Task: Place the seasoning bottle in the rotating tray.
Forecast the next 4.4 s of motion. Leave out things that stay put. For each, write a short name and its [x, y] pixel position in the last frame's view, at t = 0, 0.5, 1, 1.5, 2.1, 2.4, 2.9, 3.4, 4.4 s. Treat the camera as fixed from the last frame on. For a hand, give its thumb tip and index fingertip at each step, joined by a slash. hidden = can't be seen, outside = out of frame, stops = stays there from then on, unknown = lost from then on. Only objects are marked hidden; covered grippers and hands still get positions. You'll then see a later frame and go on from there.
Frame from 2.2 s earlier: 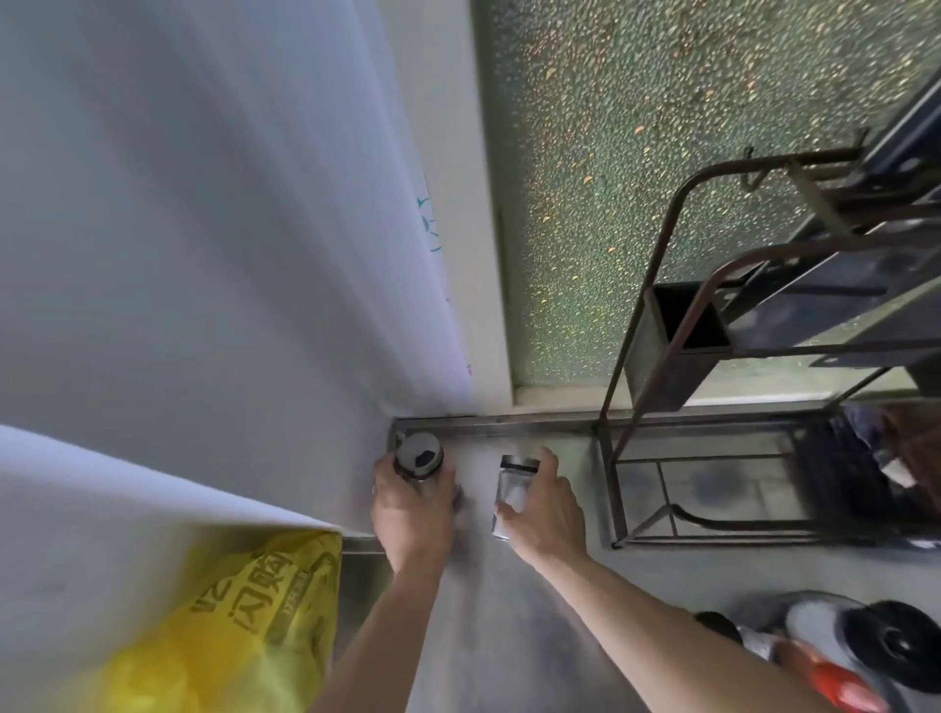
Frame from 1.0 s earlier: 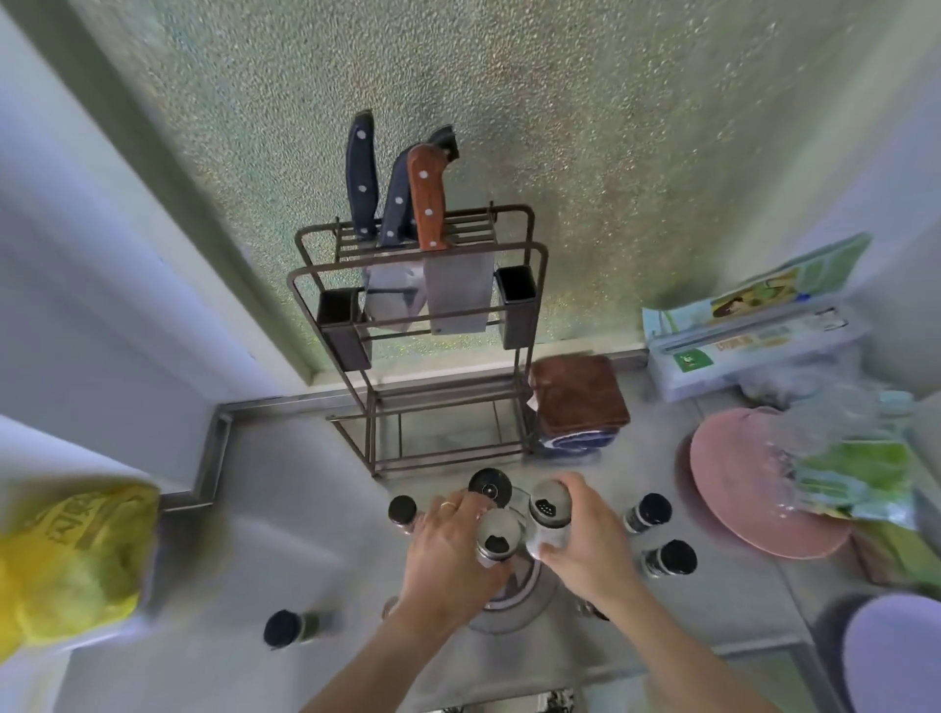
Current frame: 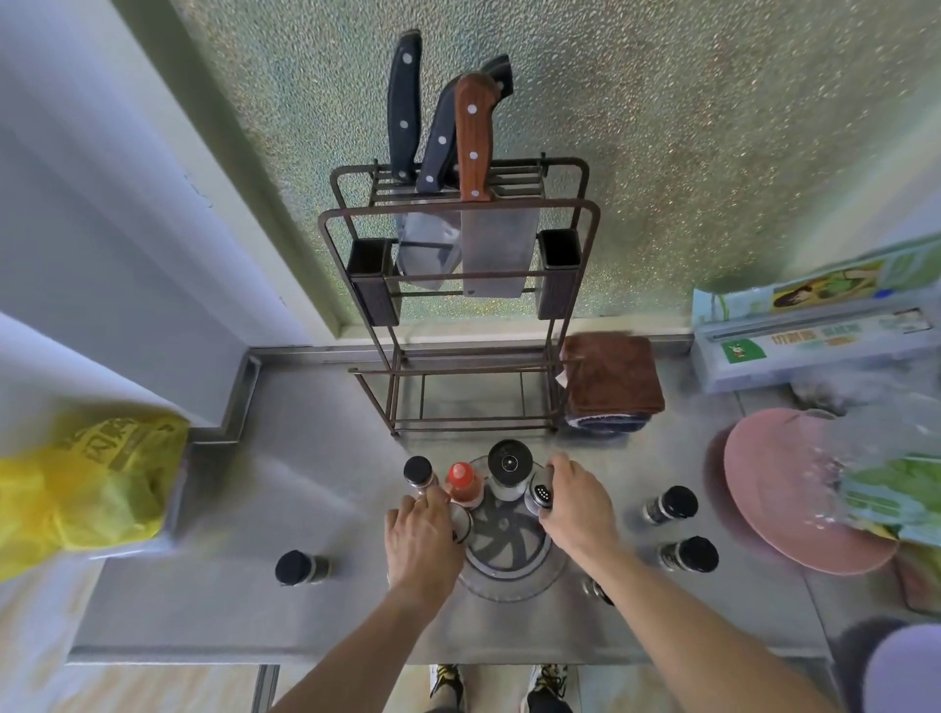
glass shaker jar with silver lid: [460, 523] [454, 505] stops
glass shaker jar of white seasoning: [540, 492] [551, 509] stops
white bottle with beige lid: hidden [408, 581] [408, 581] [409, 584] [467, 558] [475, 548] [467, 553] [452, 534] [452, 534]
small black-capped spice bottle: [597, 588] [597, 588] [597, 588] [604, 586] [604, 587] [599, 586] [499, 566] [489, 566] [469, 566]
small black-capped spice bottle: [670, 506] [670, 506] [670, 506] [670, 506] [670, 506] [670, 506] [670, 506] [670, 506] [694, 517]
left hand: [450, 535]/[444, 502] [437, 535]/[405, 483] [420, 591]/[402, 541] [417, 611]/[412, 563] [486, 587]/[467, 545] [488, 575]/[474, 535] [475, 582]/[465, 534] [512, 580]/[521, 552] [707, 568]/[698, 558]
right hand: [534, 506]/[550, 473] [561, 524]/[580, 475] [600, 591]/[613, 553] [595, 600]/[602, 573] [598, 606]/[605, 582] [595, 607]/[598, 581] [487, 583]/[499, 551] [524, 597]/[532, 554] [706, 533]/[690, 513]

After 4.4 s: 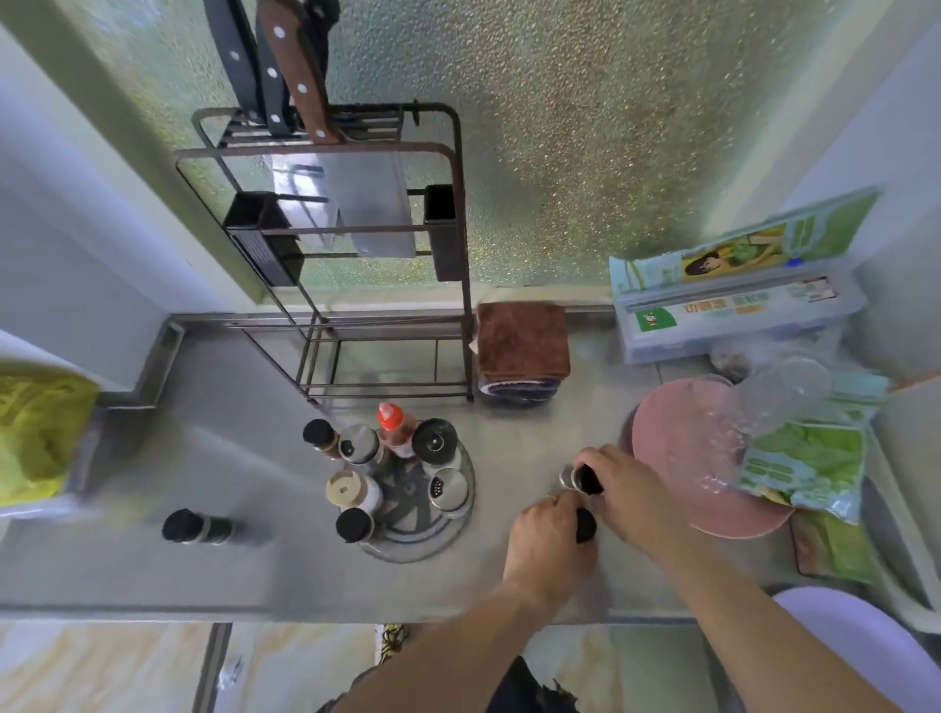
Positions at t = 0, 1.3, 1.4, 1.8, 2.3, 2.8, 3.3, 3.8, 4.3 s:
small black-capped spice bottle: [581, 525] [382, 531] stops
small black-capped spice bottle: [582, 479] [412, 529] stops
small black-capped spice bottle: [196, 528] [196, 528] [196, 528] [189, 519] [181, 507] [260, 426] [363, 477] [377, 494] [389, 498]
small black-capped bottle of reddish spice: [324, 438] [324, 438] [324, 438] [310, 447] [293, 459] [331, 413] [391, 463] [400, 489] [419, 490]
left hand: [580, 526]/[576, 518] [370, 550]/[379, 502] [329, 522]/[335, 486] [178, 511]/[172, 480] [143, 519]/[148, 507] [246, 433]/[238, 407] [359, 483]/[370, 447] [375, 499]/[379, 468] [321, 506]/[326, 481]
right hand: [590, 494]/[577, 476] [401, 544]/[395, 504] [374, 530]/[368, 495] [278, 440]/[269, 406] [282, 444]/[274, 438] [310, 444]/[303, 411] [381, 474]/[370, 437] [389, 507]/[388, 478] [477, 490]/[471, 462]

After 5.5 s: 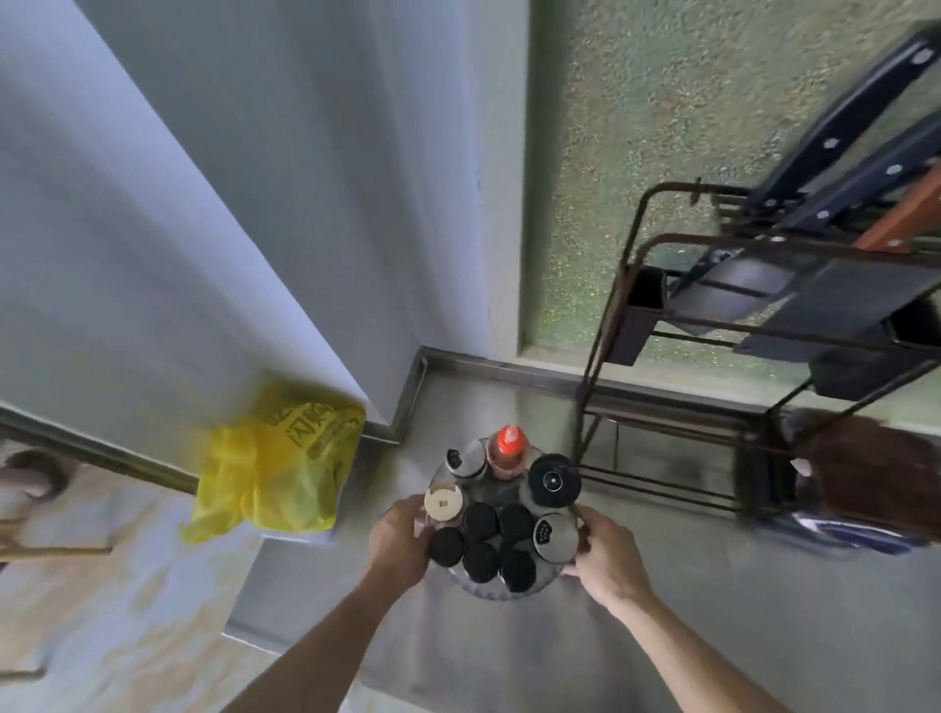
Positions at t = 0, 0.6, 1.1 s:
glass shaker jar with silver lid: [466, 462] [452, 394] [434, 388]
glass shaker jar of white seasoning: [556, 537] [517, 459] [507, 436]
white bottle with beige lid: [444, 504] [429, 423] [420, 422]
small black-capped spice bottle: [445, 547] [424, 452] hidden
small black-capped spice bottle: [481, 562] [452, 469] [452, 463]
small black-capped spice bottle: [518, 570] [481, 480] [482, 467]
small black-capped spice bottle: [479, 522] [456, 440] [451, 431]
small black-capped bottle of reddish spice: [515, 523] [486, 444] [480, 431]
clear round rotating tray: [500, 529] [470, 450] [462, 443]
sauce bottle with red cap: [507, 451] [486, 388] [467, 377]
grinder with large black top: [551, 482] [520, 414] [507, 395]
left hand: [429, 527]/[431, 505] [408, 452]/[423, 436] [431, 440]/[436, 416]
right hand: [560, 556]/[554, 529] [528, 469]/[521, 461] [496, 461]/[508, 434]

